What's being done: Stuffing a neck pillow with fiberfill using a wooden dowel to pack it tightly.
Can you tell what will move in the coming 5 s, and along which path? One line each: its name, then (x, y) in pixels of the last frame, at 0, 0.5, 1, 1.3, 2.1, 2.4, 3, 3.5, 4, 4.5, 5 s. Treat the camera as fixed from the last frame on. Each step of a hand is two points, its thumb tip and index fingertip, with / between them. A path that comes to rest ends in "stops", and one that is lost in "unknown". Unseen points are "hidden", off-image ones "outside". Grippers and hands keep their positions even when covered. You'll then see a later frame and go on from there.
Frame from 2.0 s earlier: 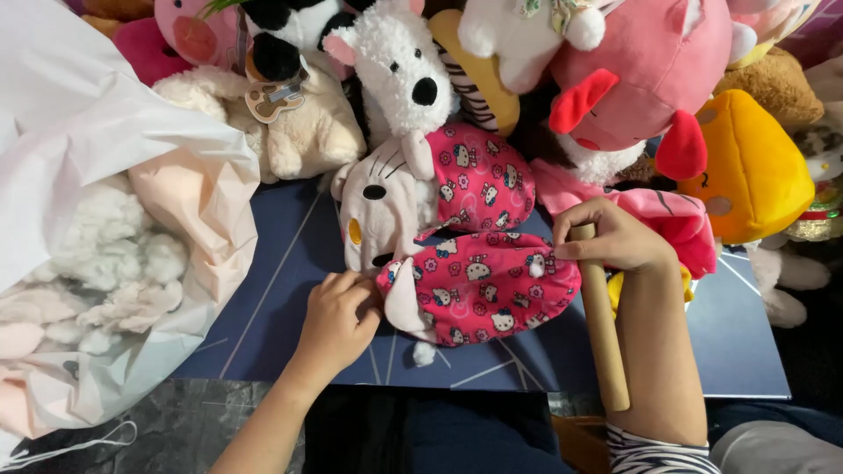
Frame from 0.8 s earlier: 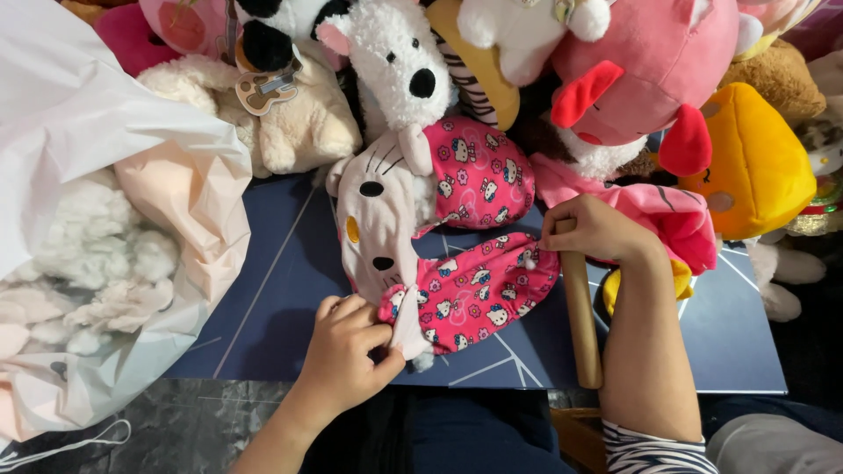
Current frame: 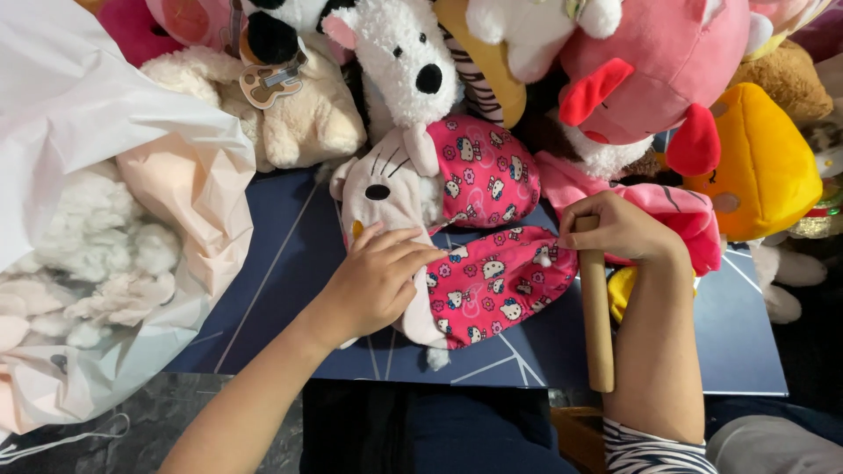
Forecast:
pink Hello Kitty neck pillow: (448, 237) (448, 235) (445, 232) (440, 226) (440, 229) (448, 229) (448, 229) (447, 228) (436, 230) (432, 229) (426, 233)
tan dowel tube: (594, 304) (596, 300) (601, 291) (566, 213) (514, 191) (489, 193) (472, 201) (463, 200) (546, 183) (495, 181) (498, 202)
left hand: (407, 279)/(440, 255) (421, 289)/(433, 258) (424, 301)/(436, 275) (404, 264)/(414, 240) (400, 201)/(388, 203) (404, 184)/(402, 197) (421, 208)/(404, 212) (429, 185)/(420, 195) (408, 223)/(414, 211) (367, 221)/(353, 174) (386, 215)/(353, 164)
right hand: (559, 247)/(559, 243) (567, 246)/(567, 240) (569, 224)/(567, 214) (627, 155)/(632, 162) (546, 183)/(566, 189) (513, 187)/(528, 195) (504, 190)/(517, 189) (487, 193)/(504, 190) (593, 167)/(604, 169) (553, 165)/(551, 176) (542, 172)/(543, 184)

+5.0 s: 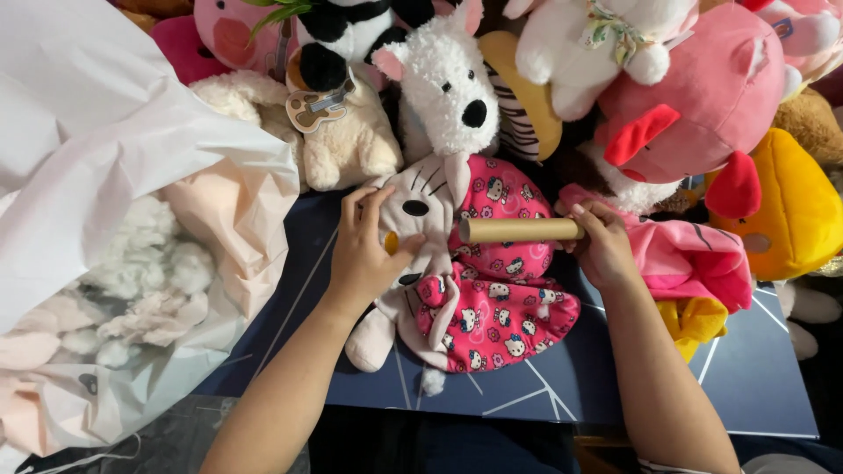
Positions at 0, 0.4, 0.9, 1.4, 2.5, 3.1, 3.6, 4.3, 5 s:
tan dowel tube: (527, 230) (539, 211) (590, 215) (603, 240) stops
large white fiberfill clump: (134, 237) (134, 237) (134, 237) (134, 237) (133, 278) (150, 263) (156, 249) (186, 230) (363, 157)
white fiberfill clump: (142, 271) (142, 271) (142, 271) (142, 271) (111, 297) (109, 299) (123, 296) (112, 290) (161, 252)
left hand: (422, 241)/(392, 190) (400, 229)/(396, 208) (349, 307)/(350, 310) (137, 293)/(62, 256) (130, 309)/(74, 263) (141, 305)/(103, 261) (133, 291)/(56, 247) (145, 301)/(120, 267) (210, 258)/(147, 205)
right hand: (571, 203)/(571, 215) (592, 197)/(587, 215) (655, 211)/(651, 210) (621, 245)/(631, 236) (181, 267)/(146, 233) (188, 268)/(150, 228) (150, 271)/(126, 228) (204, 230)/(175, 187) (403, 146)/(376, 121)

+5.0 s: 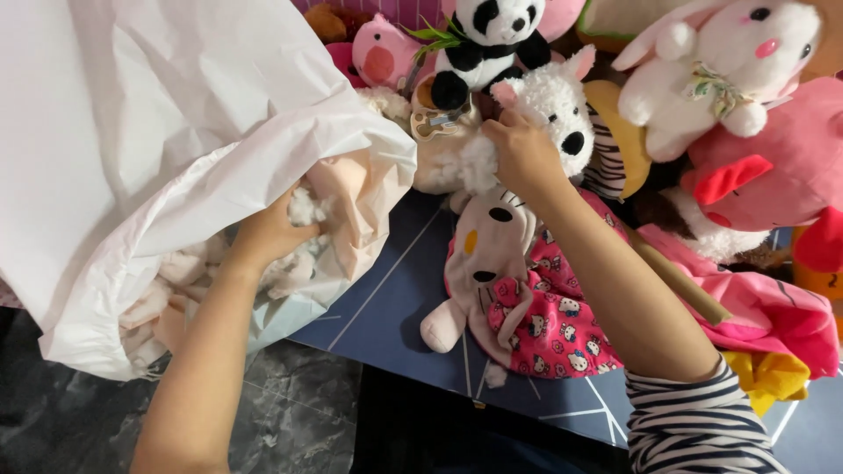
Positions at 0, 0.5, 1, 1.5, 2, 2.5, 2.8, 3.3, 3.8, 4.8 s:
pink Hello Kitty neck pillow: (529, 279) (529, 279) (529, 279) (529, 279) (529, 279) (546, 277) (564, 306) (563, 307) (555, 293) (563, 276)
large white fiberfill clump: (468, 165) (470, 163) (501, 172) stops
white fiberfill clump: (306, 208) (320, 221) (450, 215) (458, 209) (462, 218) (484, 198) stops
left hand: (340, 220)/(298, 173) (311, 223)/(312, 199) (442, 217)/(450, 212) (460, 233)/(434, 189) (430, 257)/(428, 249) (453, 276)/(454, 276) (464, 261)/(471, 236) (455, 279)/(437, 291) (481, 296)/(460, 292) (485, 275)/(455, 280)
right hand: (503, 161)/(485, 136) (499, 200)/(484, 112) (502, 191)/(500, 121) (599, 235)/(610, 211) (645, 257)/(647, 252) (640, 284)/(639, 260) (668, 307)/(664, 282) (687, 275)/(688, 270) (606, 277)/(641, 265) (613, 266)/(648, 254)

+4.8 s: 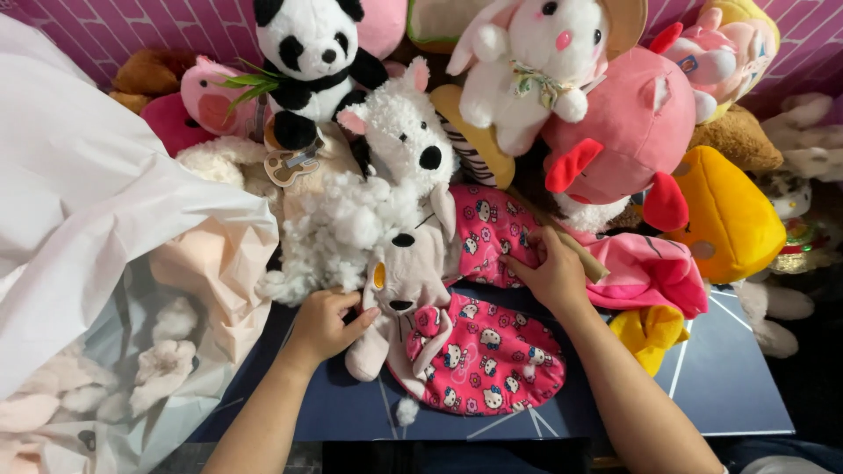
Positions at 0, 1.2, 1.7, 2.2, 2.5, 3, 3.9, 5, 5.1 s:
large white fiberfill clump: (361, 211) (361, 211) (372, 207) (454, 189) (476, 200) (447, 200) (482, 202) (509, 223) (529, 218)
left hand: (378, 311)/(352, 323) (339, 281)/(336, 280) (344, 216)/(348, 199) (423, 194)/(434, 150) (455, 237)/(449, 164) (365, 257)/(361, 229) (375, 266)/(369, 244) stops
right hand: (505, 261)/(533, 242) (514, 249)/(526, 242) (513, 249)/(526, 242) (513, 250)/(527, 242) (518, 251)/(534, 235) (451, 253)/(465, 207) (534, 222)/(530, 203) (500, 255)/(511, 198) (446, 264)/(435, 225)

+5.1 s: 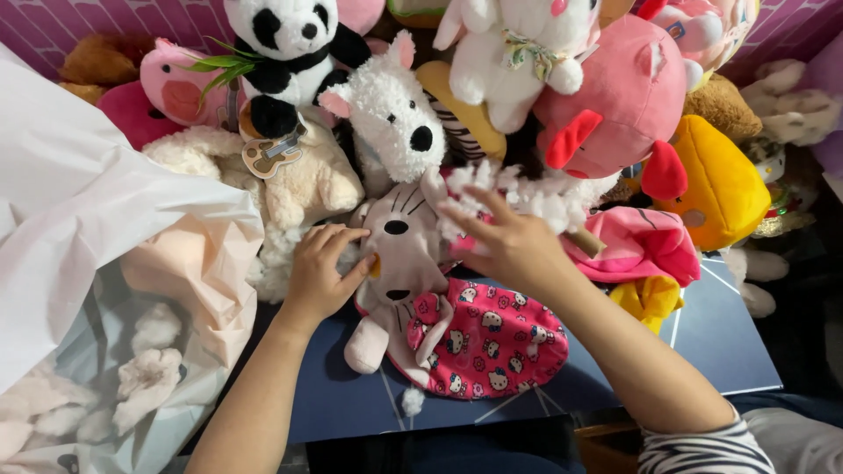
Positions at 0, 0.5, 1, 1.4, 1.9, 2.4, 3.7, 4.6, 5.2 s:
tan dowel tube: (574, 234) hidden hidden hidden hidden hidden hidden hidden (612, 246)
large white fiberfill clump: (533, 198) (572, 196) (557, 197) stops
small white fiberfill tuft: hidden hidden (565, 235) (477, 241) (444, 253) (433, 235) (441, 251) stops
left hand: (370, 258)/(365, 235) (384, 266)/(363, 239) (365, 262)/(350, 266) (367, 264)/(355, 262) (365, 265)/(354, 264) (366, 262)/(354, 262) (365, 266)/(354, 267) (358, 263)/(349, 273) (369, 263)/(353, 265)
right hand: (449, 250)/(436, 210) (519, 201)/(522, 195) (532, 224)/(535, 218) (472, 243)/(467, 233) (446, 267)/(431, 241) (438, 258)/(433, 253) (450, 281)/(440, 239) (584, 230)/(582, 224) (593, 262)/(617, 243)

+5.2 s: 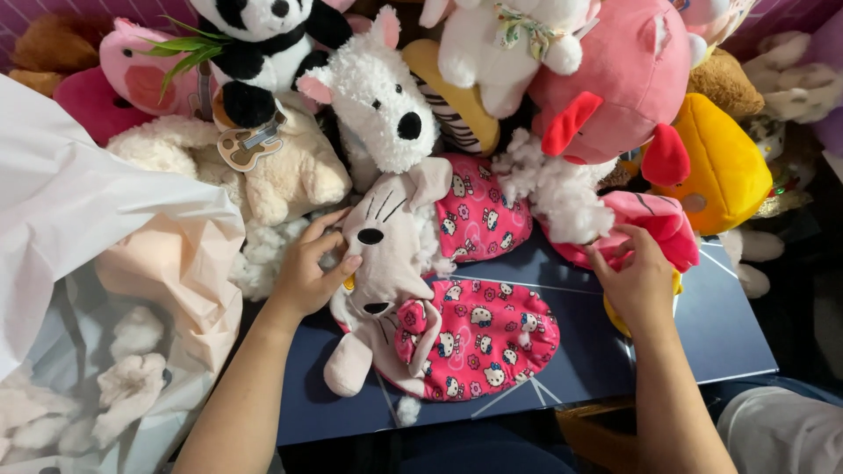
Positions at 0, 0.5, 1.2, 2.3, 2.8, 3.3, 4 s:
tan dowel tube: (613, 237) (666, 241) (533, 242) (517, 252) (461, 249) (499, 243) (492, 230)
left hand: (358, 258)/(342, 261) (359, 258)/(341, 260) (363, 256)/(345, 257) (360, 251)/(348, 199) (399, 275)/(399, 235) (398, 268)/(401, 227) (402, 265)/(412, 228)
right hand: (590, 250)/(615, 230) (719, 243)/(733, 247) (516, 247)/(530, 231) (550, 269)/(533, 246) (456, 256)/(443, 239) (526, 254)/(516, 236) (518, 243)/(507, 224)

